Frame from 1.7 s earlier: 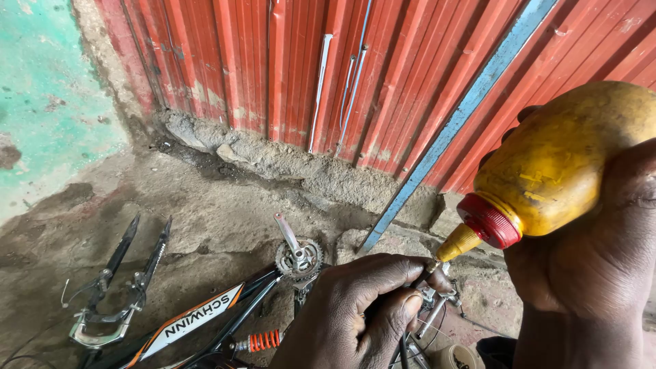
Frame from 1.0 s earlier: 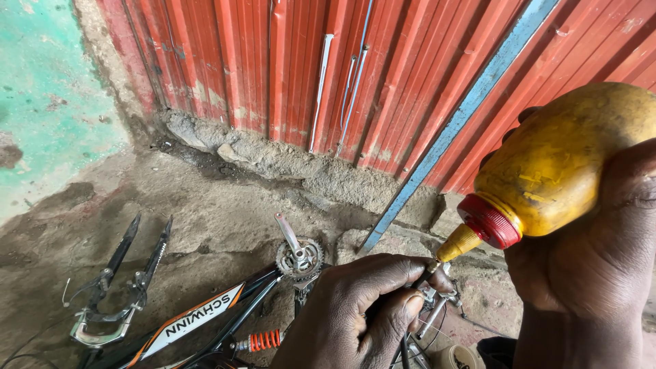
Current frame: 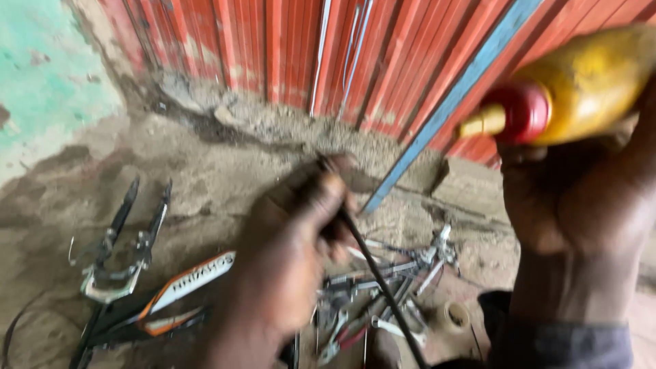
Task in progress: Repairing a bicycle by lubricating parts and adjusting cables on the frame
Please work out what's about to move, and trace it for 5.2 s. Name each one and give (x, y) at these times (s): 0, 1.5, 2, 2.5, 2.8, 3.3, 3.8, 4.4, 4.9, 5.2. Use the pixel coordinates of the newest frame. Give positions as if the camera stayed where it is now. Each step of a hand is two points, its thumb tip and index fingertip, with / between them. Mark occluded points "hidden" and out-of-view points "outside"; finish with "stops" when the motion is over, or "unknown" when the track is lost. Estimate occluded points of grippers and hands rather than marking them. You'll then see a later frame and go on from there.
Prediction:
yellow oil bottle with red cap: (574, 90) (401, 211) (395, 218) stops
black cable housing: (379, 279) (299, 235) (285, 246) (293, 230) (301, 217) (283, 204) (247, 189) (214, 197) stops
thin steel inner cable: hidden hidden hidden hidden (441, 253) (401, 228) (329, 182) (316, 187) stops
left hand: (338, 183)/(354, 164) (283, 232)/(290, 226) (271, 241)/(280, 235) (286, 239)/(293, 228) (318, 211)/(323, 209) (298, 195)/(303, 195) (264, 191)/(270, 181) (261, 192)/(266, 181) (266, 192)/(270, 183) (267, 193)/(271, 183)
right hand: outside/(573, 68) (389, 237)/(399, 232) (472, 241)/(465, 241) (456, 278)/(443, 281) (474, 240)/(464, 233) (369, 200)/(359, 208) (354, 192)/(357, 208) (346, 193)/(348, 205) stops

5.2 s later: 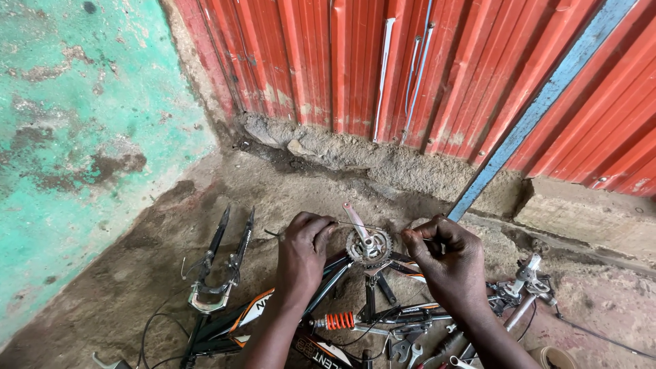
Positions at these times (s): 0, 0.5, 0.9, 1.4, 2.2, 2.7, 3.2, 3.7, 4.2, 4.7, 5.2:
black cable housing: (285, 235) (282, 235) (282, 235) (291, 230) (323, 206) (298, 211) (312, 206) (321, 213) (310, 212) (300, 214) (318, 217)
thin steel inner cable: (377, 228) (377, 226) (379, 227) (376, 234) (369, 242) (365, 247) (374, 256) hidden hidden hidden (377, 261)
left hand: (330, 229)/(333, 219) (331, 227)/(335, 220) (331, 229)/(334, 220) (329, 236)/(337, 223) (351, 237)/(345, 224) (329, 223)/(335, 223) (351, 229)/(352, 227) (353, 232)/(356, 228) (352, 234)/(358, 228) (345, 228)/(348, 222) (350, 236)/(348, 228)
right hand: (408, 233)/(410, 246) (409, 233)/(413, 248) (408, 231)/(412, 246) (400, 239)/(406, 248) (381, 240)/(391, 265) (373, 260)/(376, 247) (380, 261)/(376, 257) (379, 269)/(376, 263) (382, 270)/(382, 266) (382, 267)/(378, 266) (380, 270)/(385, 276)

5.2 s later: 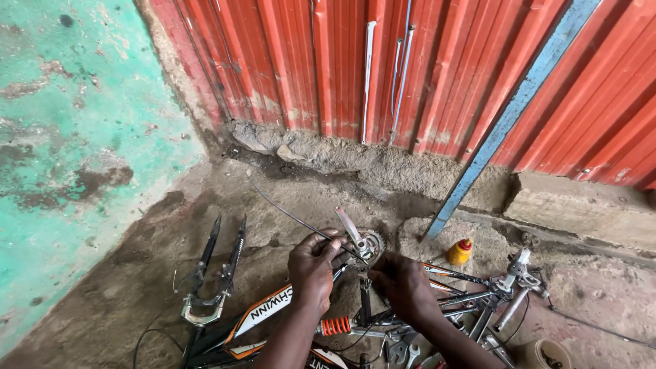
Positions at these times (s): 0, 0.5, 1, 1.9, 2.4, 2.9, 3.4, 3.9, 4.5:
black cable housing: (305, 224) (304, 221) (297, 224) (311, 218) (319, 217) (320, 230) (317, 244) (285, 243) (302, 262)
thin steel inner cable: (367, 265) hidden hidden hidden hidden hidden hidden (350, 272) (365, 279)
left hand: (338, 242)/(336, 234) (340, 243)/(341, 230) (337, 240)/(330, 233) (339, 236)/(345, 228) (328, 220)/(341, 222) (255, 205)/(275, 186) (249, 206)/(256, 227) (235, 213)/(242, 233) (229, 212)/(255, 195)

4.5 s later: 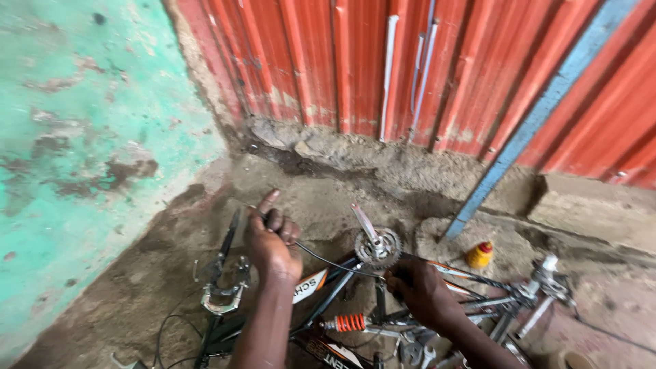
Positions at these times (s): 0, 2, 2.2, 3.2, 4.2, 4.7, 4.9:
black cable housing: (320, 258) (575, 281) (575, 292) (564, 292) (562, 299) (585, 320) (580, 324)
thin steel inner cable: (382, 278) outside outside outside (611, 298) (634, 324) (642, 337)
left hand: (250, 206)/(275, 190) (494, 299)/(501, 283) (499, 299)/(504, 293) (499, 298)/(503, 293) (497, 301)/(497, 297) (504, 304)/(505, 298) (506, 303)/(506, 299)
right hand: (390, 281)/(398, 291) outside outside outside (617, 310)/(589, 303) outside outside

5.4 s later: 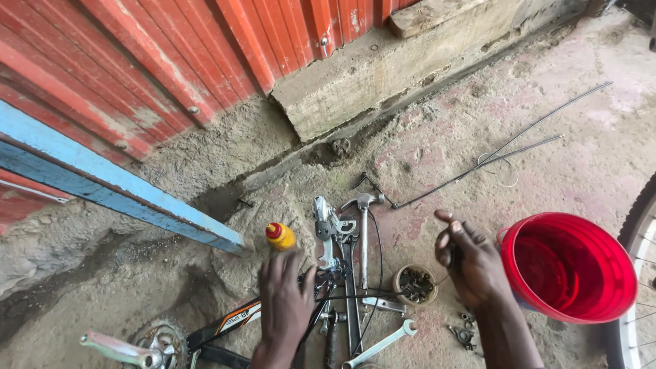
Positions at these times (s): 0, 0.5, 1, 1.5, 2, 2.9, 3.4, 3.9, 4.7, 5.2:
black cable housing: (374, 295) (370, 294) (377, 283) (378, 283) (367, 275) (365, 272) (365, 271) (366, 270) (363, 274) (359, 278)
thin steel inner cable: (445, 279) (441, 268) (437, 257) (380, 222) (366, 210) (362, 208) (361, 208) (360, 208) (349, 215) (345, 214)
silver rear derailleur: (327, 219) (322, 203) (334, 221) (323, 233) stops
left hand: (315, 269)/(305, 251) (361, 232)/(337, 230) (344, 219)/(331, 216) (315, 208)/(309, 226) (291, 212)/(303, 225) stops
right hand: (453, 225)/(437, 213) (447, 235)/(433, 234) (463, 222)/(453, 207) (397, 223)/(398, 221) (378, 212)/(381, 211) (373, 208)/(375, 207) (373, 207)/(375, 207) (373, 207)/(375, 207) (362, 219)/(363, 217) (357, 218)/(357, 216)

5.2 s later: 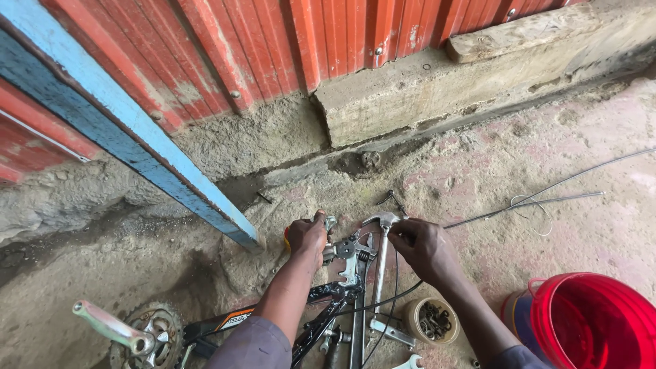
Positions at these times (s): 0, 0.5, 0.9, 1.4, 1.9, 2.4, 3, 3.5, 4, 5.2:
black cable housing: (381, 302) (380, 304) (380, 306) (383, 311) (385, 325) (381, 329) (389, 333) (401, 314) (368, 339) (379, 288)
thin steel inner cable: (377, 232) (368, 234) (371, 239) (374, 255) (379, 270) (375, 278) (378, 263) (356, 227) (374, 197) (383, 198)
silver rear derailleur: (340, 246) (340, 245) (342, 241) (345, 237) (354, 237) (354, 234) (349, 230) stops
left hand: (318, 215)/(322, 230) (330, 212)/(329, 233) (326, 211)/(329, 235) (323, 207)/(334, 213) (340, 197)/(350, 203) (338, 219)/(327, 209) (377, 292)/(367, 299) (383, 318)/(376, 321) (368, 324)/(348, 348) (387, 316)/(374, 321)
right hand: (389, 239)/(388, 236) (384, 241)/(381, 238) (384, 244)/(381, 244) (386, 261)/(386, 261) (390, 272)/(391, 280) (378, 278)/(381, 292) (383, 246)/(378, 251) (352, 214)/(354, 218) (381, 168)/(385, 173) (400, 162)/(402, 165)

